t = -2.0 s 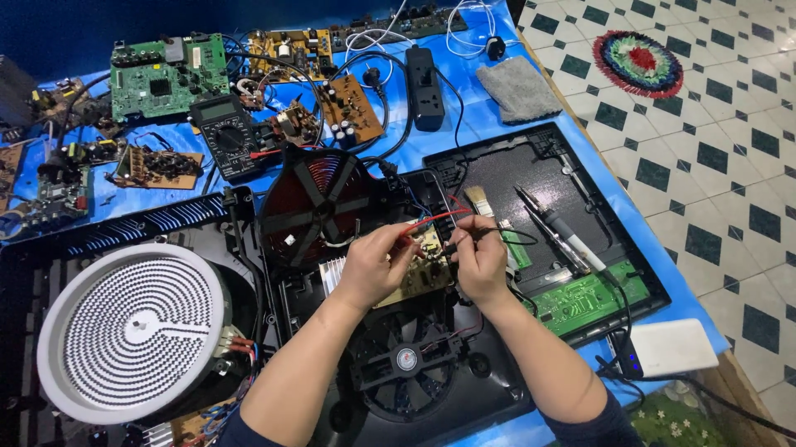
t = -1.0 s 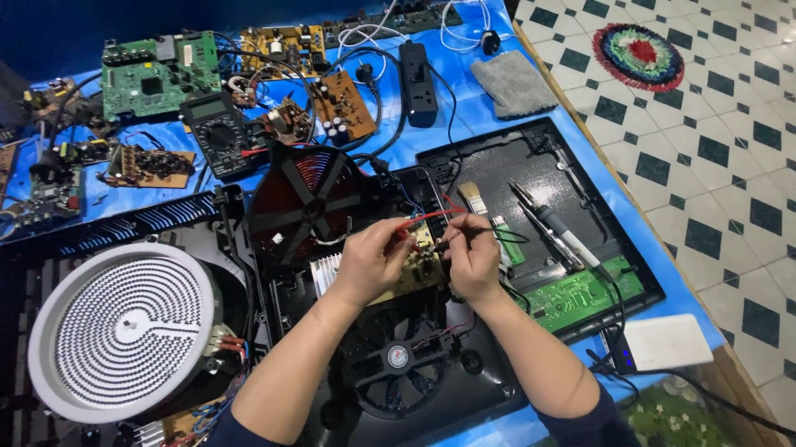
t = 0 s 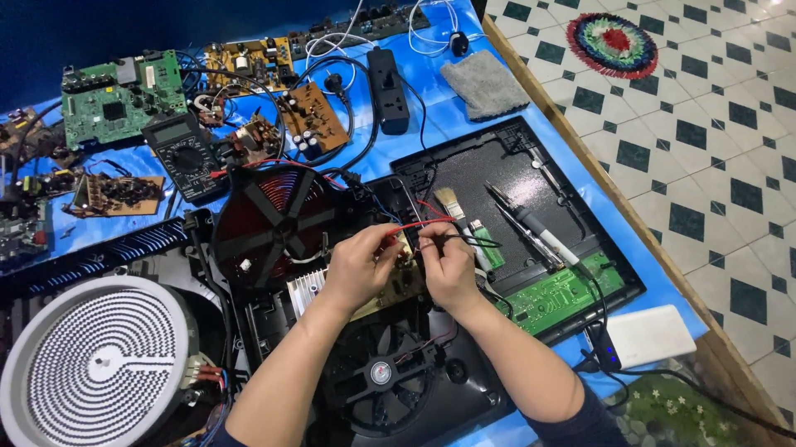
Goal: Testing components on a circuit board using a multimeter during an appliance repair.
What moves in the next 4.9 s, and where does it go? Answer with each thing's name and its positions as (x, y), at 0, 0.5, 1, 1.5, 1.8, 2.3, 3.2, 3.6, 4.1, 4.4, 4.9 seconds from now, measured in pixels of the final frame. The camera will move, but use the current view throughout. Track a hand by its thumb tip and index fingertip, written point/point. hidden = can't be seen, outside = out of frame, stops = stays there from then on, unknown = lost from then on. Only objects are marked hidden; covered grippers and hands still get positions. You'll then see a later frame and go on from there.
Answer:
left hand: (399, 245)/(401, 230) (398, 245)/(400, 230) (396, 247)/(399, 234) (395, 242)/(392, 229) (397, 245)/(395, 233) (397, 244)/(395, 233) (396, 241)/(395, 231) (390, 238)/(388, 228) (389, 238)/(387, 227) stops

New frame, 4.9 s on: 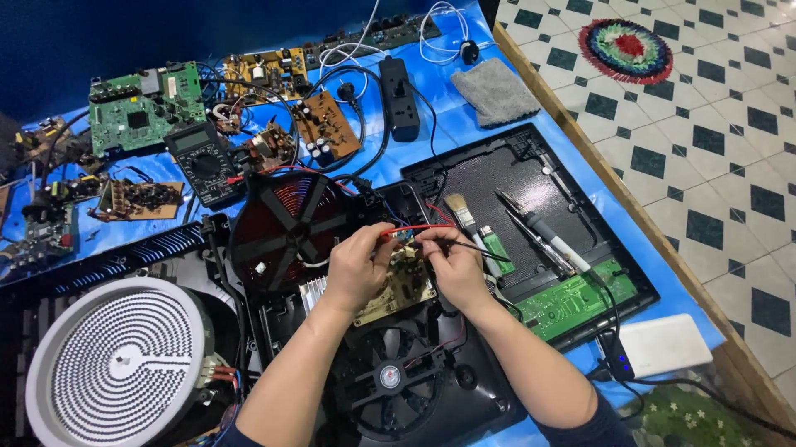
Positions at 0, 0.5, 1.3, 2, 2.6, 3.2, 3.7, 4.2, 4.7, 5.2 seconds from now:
red multimeter probe: (387, 235) (386, 234) (388, 233) (395, 243) (415, 260) (413, 256) (413, 253) (413, 257) (415, 259) (408, 256)
black multimeter probe: (443, 243) (443, 244) (445, 243) (453, 246) (450, 252) (450, 250) (449, 250) (456, 253) (450, 252) (455, 256)
left hand: (395, 239)/(392, 228) (393, 239)/(391, 226) (398, 241)/(394, 226) (408, 250)/(404, 238) (423, 261)/(424, 259) (423, 261)/(422, 253) (420, 260)/(420, 254) (423, 263)/(421, 255) (425, 264)/(425, 258) (419, 263)/(418, 254)

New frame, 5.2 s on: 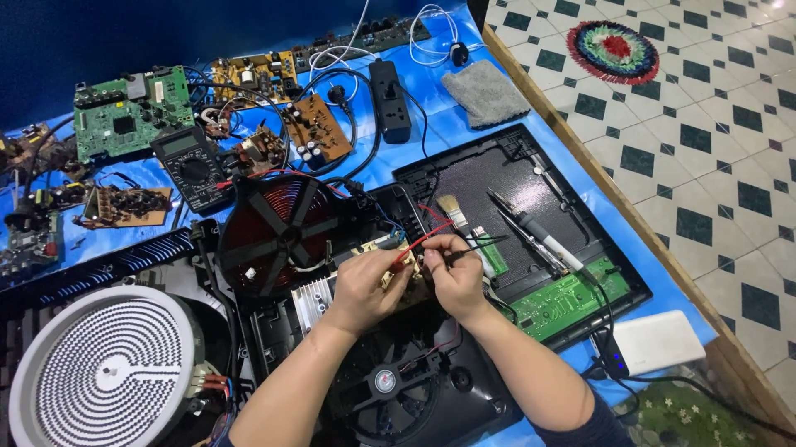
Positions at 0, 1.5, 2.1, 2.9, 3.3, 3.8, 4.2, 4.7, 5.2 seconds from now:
right hand: (430, 249)/(424, 246) (424, 250)/(418, 247) (412, 257)/(408, 255) (419, 256)/(412, 255) (419, 257)/(412, 255) (420, 253)/(414, 251) (418, 259)/(412, 256) (426, 252)/(416, 250) (422, 254)/(414, 252)

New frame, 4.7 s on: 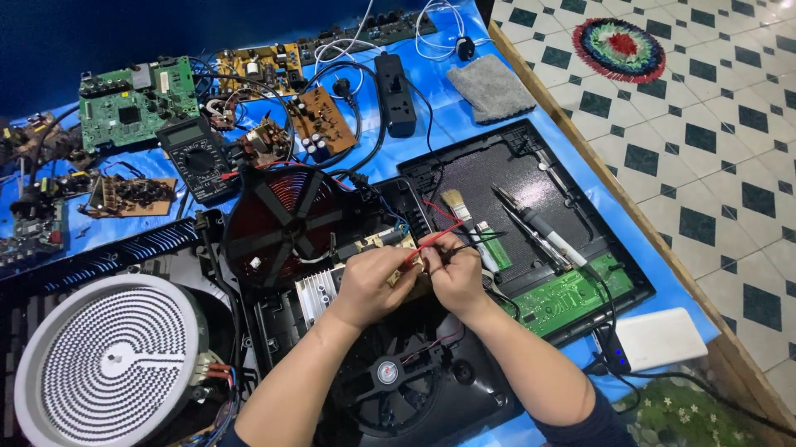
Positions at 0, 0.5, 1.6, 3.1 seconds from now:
red multimeter probe: (413, 255) (417, 259) (396, 256) (415, 258)
black multimeter probe: (445, 255) (445, 254) (456, 270) (457, 288)
right hand: (430, 246)/(420, 243) (426, 247)/(418, 245) (438, 274)/(429, 265) (442, 282)/(437, 282)

